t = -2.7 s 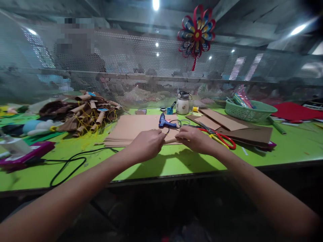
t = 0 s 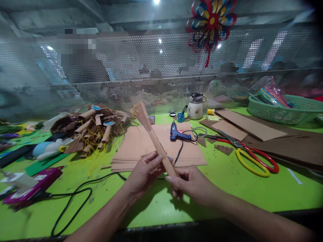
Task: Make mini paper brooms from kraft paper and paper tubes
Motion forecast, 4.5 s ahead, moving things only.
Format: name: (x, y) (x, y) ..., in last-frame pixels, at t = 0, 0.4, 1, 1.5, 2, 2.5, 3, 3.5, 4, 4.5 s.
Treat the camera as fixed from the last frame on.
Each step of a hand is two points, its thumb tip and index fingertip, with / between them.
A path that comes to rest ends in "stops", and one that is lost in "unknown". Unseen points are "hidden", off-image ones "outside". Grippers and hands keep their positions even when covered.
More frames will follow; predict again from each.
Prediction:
blue hot glue gun: (176, 134) (176, 134) (176, 134) (176, 134) (174, 132) (196, 142) (192, 157) (192, 158) (192, 157) (193, 161)
left hand: (163, 157)/(166, 156) (160, 154)/(165, 154) (163, 157)/(165, 158) (163, 158)/(165, 157) (156, 154)/(157, 153) (155, 152)/(156, 152) (158, 152)/(160, 152) (160, 153)/(161, 152) (159, 155)/(161, 155) (159, 156)/(162, 155)
right hand: (166, 180)/(171, 190) (179, 158)/(182, 164) (171, 167)/(178, 177) (177, 148)/(184, 157) (179, 140)/(177, 135) (198, 149)/(193, 156) (194, 165)/(196, 171) (193, 166)/(193, 170) (194, 166)/(194, 170) (197, 170)/(193, 170)

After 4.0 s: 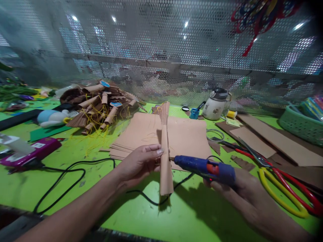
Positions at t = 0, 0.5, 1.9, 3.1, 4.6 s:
blue hot glue gun: (209, 169) (211, 176) (215, 185) (212, 190) (215, 193)
right hand: (211, 182)/(208, 186) (214, 189)/(209, 188) (221, 200)/(207, 185) (222, 208)/(206, 187) (221, 210)/(206, 189)

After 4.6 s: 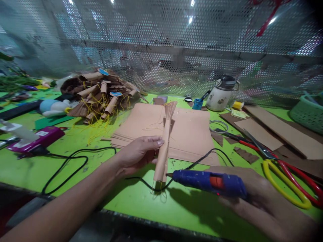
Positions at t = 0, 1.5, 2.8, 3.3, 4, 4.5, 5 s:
blue hot glue gun: (214, 182) (210, 168) (210, 165) (213, 164) (211, 174) (213, 184) (216, 181)
left hand: (165, 145)/(167, 144) (165, 145)/(168, 145) (168, 149)/(171, 150) (168, 149)/(171, 151) (166, 149)/(169, 148) (166, 147)/(167, 147) (165, 146)/(166, 145)
right hand: (220, 199)/(205, 178) (214, 181)/(219, 190) (211, 176)/(216, 183) (213, 176)/(220, 186) (214, 187)/(206, 179) (218, 199)/(205, 179) (217, 194)/(207, 179)

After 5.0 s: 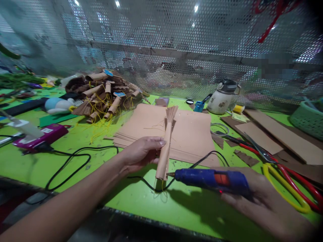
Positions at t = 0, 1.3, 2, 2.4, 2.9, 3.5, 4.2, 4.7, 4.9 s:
kraft paper mini broom: (166, 143) (194, 164) (214, 211) (214, 207) (212, 212) (218, 219) (215, 216) (214, 214) (211, 212)
blue hot glue gun: (217, 180) (190, 130) (208, 171) stops
left hand: (167, 146)/(168, 145) (195, 182)/(186, 182) (204, 211)/(206, 214) (207, 212)/(200, 206) (186, 209)/(185, 207) (181, 218)/(184, 212) (171, 211)/(184, 203) (169, 209)/(181, 200) (171, 207)/(179, 200)
right hand: (218, 194)/(208, 180) (194, 137)/(192, 132) (219, 219)/(212, 207) (213, 211)/(207, 202) (216, 213)/(210, 207) (219, 222)/(210, 212) (217, 222)/(207, 213) (215, 221)/(206, 215) (214, 220)/(205, 214)

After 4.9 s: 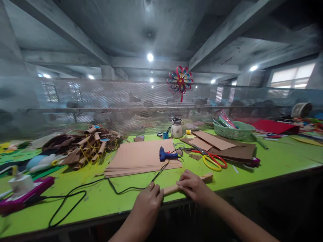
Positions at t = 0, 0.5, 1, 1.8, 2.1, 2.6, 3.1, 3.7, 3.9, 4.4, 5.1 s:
left hand: (158, 196)/(163, 194) (159, 192)/(160, 195) (158, 193)/(158, 199) (158, 194)/(159, 199) (158, 193)/(159, 198) (159, 192)/(160, 199) (159, 193)/(159, 199) (161, 191)/(161, 199) (161, 191)/(161, 199) (162, 191)/(161, 198) (165, 187)/(163, 188)

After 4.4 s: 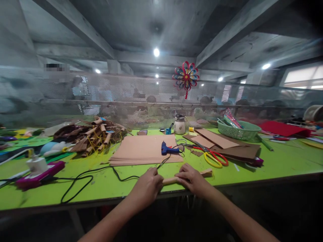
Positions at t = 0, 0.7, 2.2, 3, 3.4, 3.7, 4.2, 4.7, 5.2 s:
kraft paper mini broom: (179, 179) (180, 174) (169, 145) (157, 145) (153, 138) (151, 141) (144, 137) (139, 134) (143, 134)
left hand: (162, 182)/(161, 188) (165, 178)/(163, 179) (162, 151)/(163, 155) (150, 153)/(152, 153) (150, 147)/(151, 147) (152, 147)/(152, 146) (147, 141)/(148, 141) (144, 140)/(144, 140) (147, 141)/(147, 139)
right hand: (177, 180)/(174, 180) (179, 174)/(178, 176) (178, 138)/(176, 134) (198, 113)/(197, 114) (196, 126)/(196, 125) (180, 134)/(180, 133) (151, 147)/(149, 155) (152, 166)/(153, 173) (153, 157)/(150, 155)

